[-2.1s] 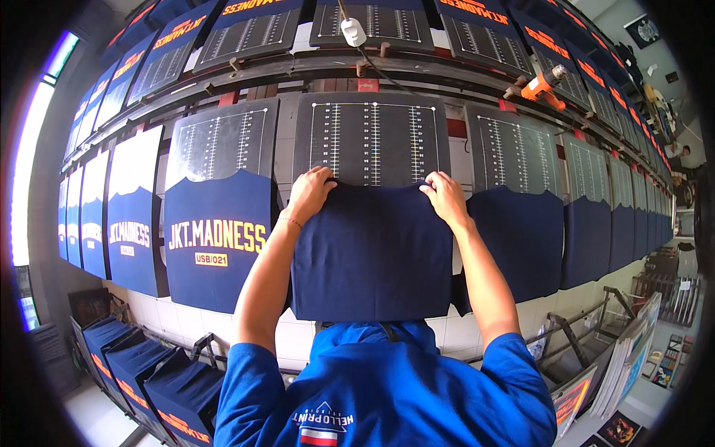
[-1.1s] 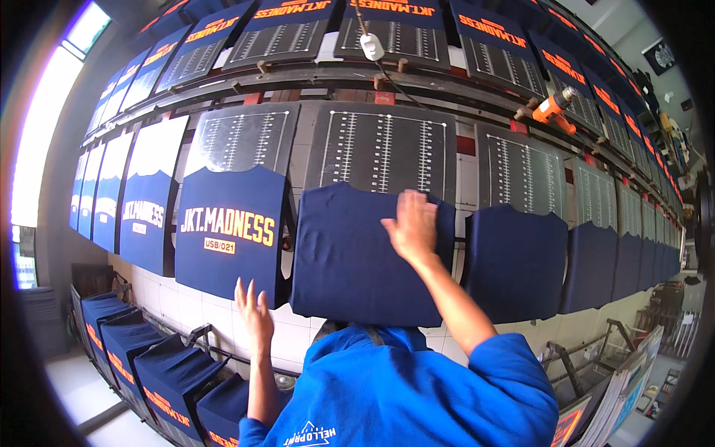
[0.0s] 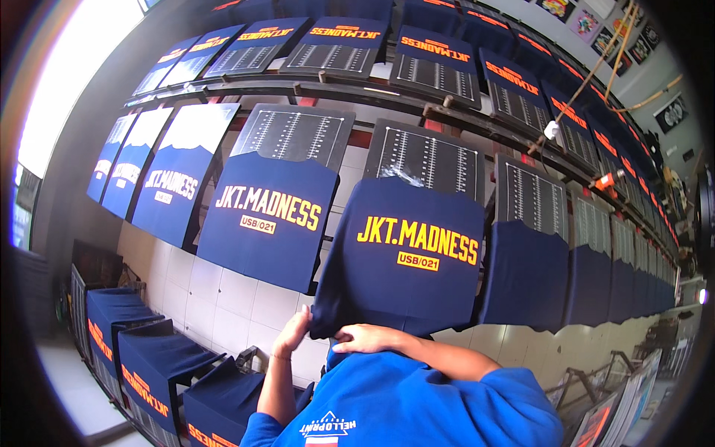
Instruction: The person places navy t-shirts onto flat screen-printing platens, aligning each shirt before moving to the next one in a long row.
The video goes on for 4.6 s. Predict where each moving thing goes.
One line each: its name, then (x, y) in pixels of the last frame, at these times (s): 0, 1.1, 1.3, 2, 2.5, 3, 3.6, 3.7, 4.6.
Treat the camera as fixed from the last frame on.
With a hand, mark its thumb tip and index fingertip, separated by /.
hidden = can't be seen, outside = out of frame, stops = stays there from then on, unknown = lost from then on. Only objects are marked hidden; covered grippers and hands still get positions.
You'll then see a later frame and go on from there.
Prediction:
navy printed t-shirt: (411, 255) (458, 278) (422, 263) (405, 255) (408, 263) (409, 263) (414, 259) (417, 254) (410, 257)
left hand: (305, 307)/(322, 318) (318, 355)/(330, 341) (337, 322)/(339, 301) (310, 293)/(303, 288) (317, 295)/(316, 290) (350, 239)/(338, 234) (357, 200)/(353, 201) (356, 193)/(352, 193) (334, 237)/(327, 241)
right hand: (336, 343)/(338, 339) (570, 317)/(569, 298) (494, 324)/(493, 319) (464, 328)/(460, 325) (470, 323)/(467, 321) (469, 254)/(482, 256) (482, 237)/(483, 240) (491, 232)/(490, 236) (475, 270)/(477, 274)

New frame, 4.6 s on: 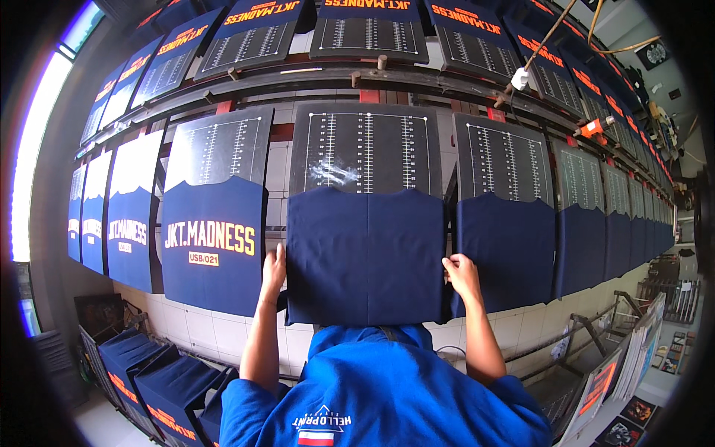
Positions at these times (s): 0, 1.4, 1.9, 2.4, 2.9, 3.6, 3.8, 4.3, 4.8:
navy printed t-shirt: (210, 244) (210, 244) (210, 244) (181, 258) (81, 152) (195, 244) (209, 231) (218, 258) (197, 245)
left hand: (283, 247)/(280, 251) (245, 352)/(252, 357) (155, 262)/(158, 256) (148, 325)/(163, 318) (103, 194)/(104, 193) (165, 329)/(164, 318) (169, 261)/(170, 251) (170, 311)/(175, 315) (175, 266)/(178, 261)
right hand: (445, 259)/(449, 260) (343, 226)/(367, 199) (446, 237)/(471, 236) (163, 337)/(169, 329) unknown

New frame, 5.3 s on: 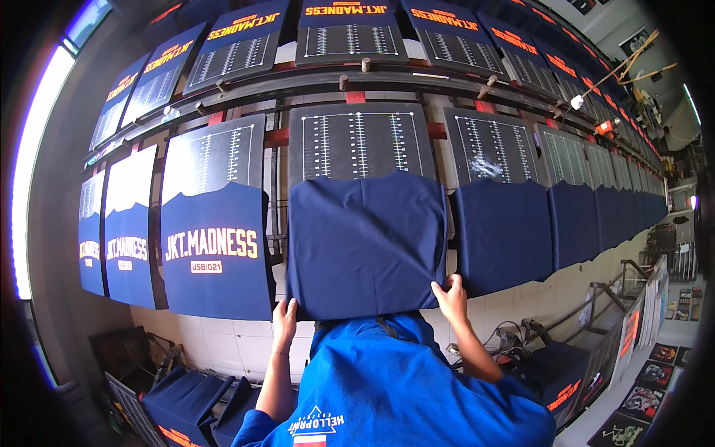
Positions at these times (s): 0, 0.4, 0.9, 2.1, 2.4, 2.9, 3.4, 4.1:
navy printed t-shirt: (366, 244) (370, 246) (369, 258) (367, 248) stops
left hand: (292, 300)/(294, 308) (282, 300)/(283, 306) (299, 279)/(295, 279) (286, 199)/(281, 202) (280, 259)/(300, 261) (280, 198)/(281, 202) (281, 197)/(281, 204) (268, 371)/(277, 372)
right hand: (435, 284)/(448, 276) (467, 278)/(465, 279) (446, 264)/(452, 259) (440, 197)/(445, 201) (446, 243)/(441, 248) (438, 188)/(442, 191) (440, 188)/(447, 187) (434, 208)/(459, 193)

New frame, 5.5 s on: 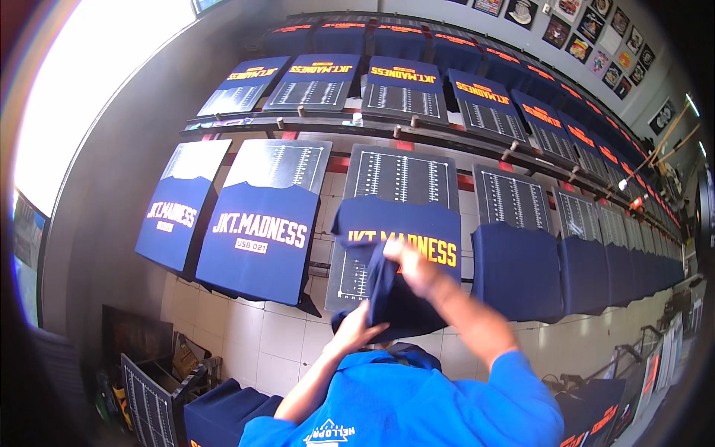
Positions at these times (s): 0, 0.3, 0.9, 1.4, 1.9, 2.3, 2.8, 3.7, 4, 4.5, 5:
navy printed t-shirt: (400, 259) (485, 89) (412, 252) (400, 248) (392, 272) (395, 273) (400, 265) stops
left hand: (385, 323)/(380, 300) (318, 153)/(321, 146) (303, 329)/(301, 323) (319, 287)/(327, 290) (288, 332)/(287, 341) (309, 351)/(304, 352) (324, 226)/(324, 231) (329, 207)/(323, 213) (332, 221)/(323, 219) (321, 239)/(334, 248) (326, 218)/(320, 220)
right hand: (397, 236)/(390, 237) (631, 62)/(625, 59) (493, 299)/(490, 297) (458, 276)/(468, 269) (484, 308)/(481, 315) (463, 313)/(473, 308) (470, 243)/(471, 246) (461, 228)/(465, 230) (464, 237)/(469, 238) (464, 253)/(457, 259) (464, 232)/(463, 235)

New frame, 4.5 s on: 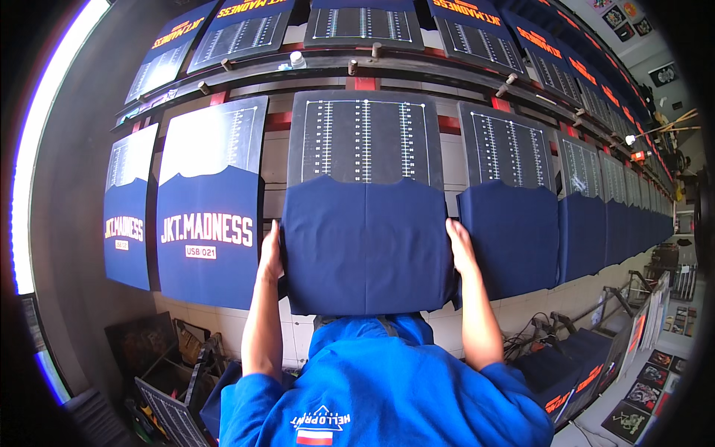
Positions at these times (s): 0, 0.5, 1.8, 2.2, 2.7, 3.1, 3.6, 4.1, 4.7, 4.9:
navy printed t-shirt: (208, 236) (208, 236) (208, 236) (208, 236) (208, 236) (208, 236) (181, 248) (83, 138) (205, 234) (215, 221)
left hand: (275, 223)/(293, 226) (277, 193)/(272, 193) (272, 264)/(288, 269) (283, 320)/(296, 326) (228, 346)/(238, 351) (164, 253)/(164, 244) (156, 318)/(162, 312) (96, 206)/(92, 196) (160, 320)/(159, 307) (161, 277)/(172, 266)
right hand: (450, 221)/(441, 226) (449, 191)/(448, 194) (437, 251)/(451, 240) (308, 220)/(320, 184) (350, 212)/(376, 186) (197, 295)/(201, 267) (157, 323)/(161, 315) unknown

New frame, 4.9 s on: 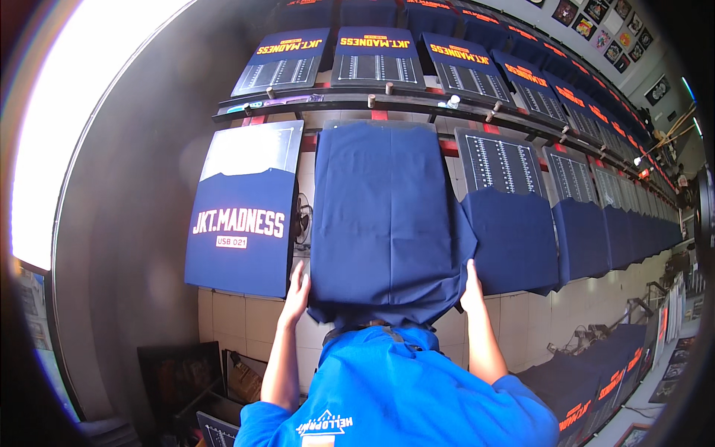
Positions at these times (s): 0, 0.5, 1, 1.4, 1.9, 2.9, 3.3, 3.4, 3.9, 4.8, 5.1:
navy printed t-shirt: (385, 223) (380, 241) (380, 249) (383, 264) (381, 254) (383, 247) stops
left hand: (310, 281)/(312, 272) (297, 285)/(318, 289) (297, 285)/(322, 289) (301, 288)/(319, 294) (303, 206)/(303, 211) (310, 195)/(305, 200) (305, 227)/(309, 229) (303, 257)/(314, 265) (299, 310)/(306, 317) (177, 270)/(182, 271) (193, 265)/(214, 272)
right hand: (468, 262)/(458, 265) (456, 285)/(448, 289) (459, 296)/(449, 300) (468, 292)/(461, 297) (455, 214)/(453, 217) (453, 202)/(459, 207) (423, 207)/(438, 195) (384, 217)/(403, 197) (430, 205)/(450, 191) (403, 210)/(413, 204) (229, 284)/(234, 286)

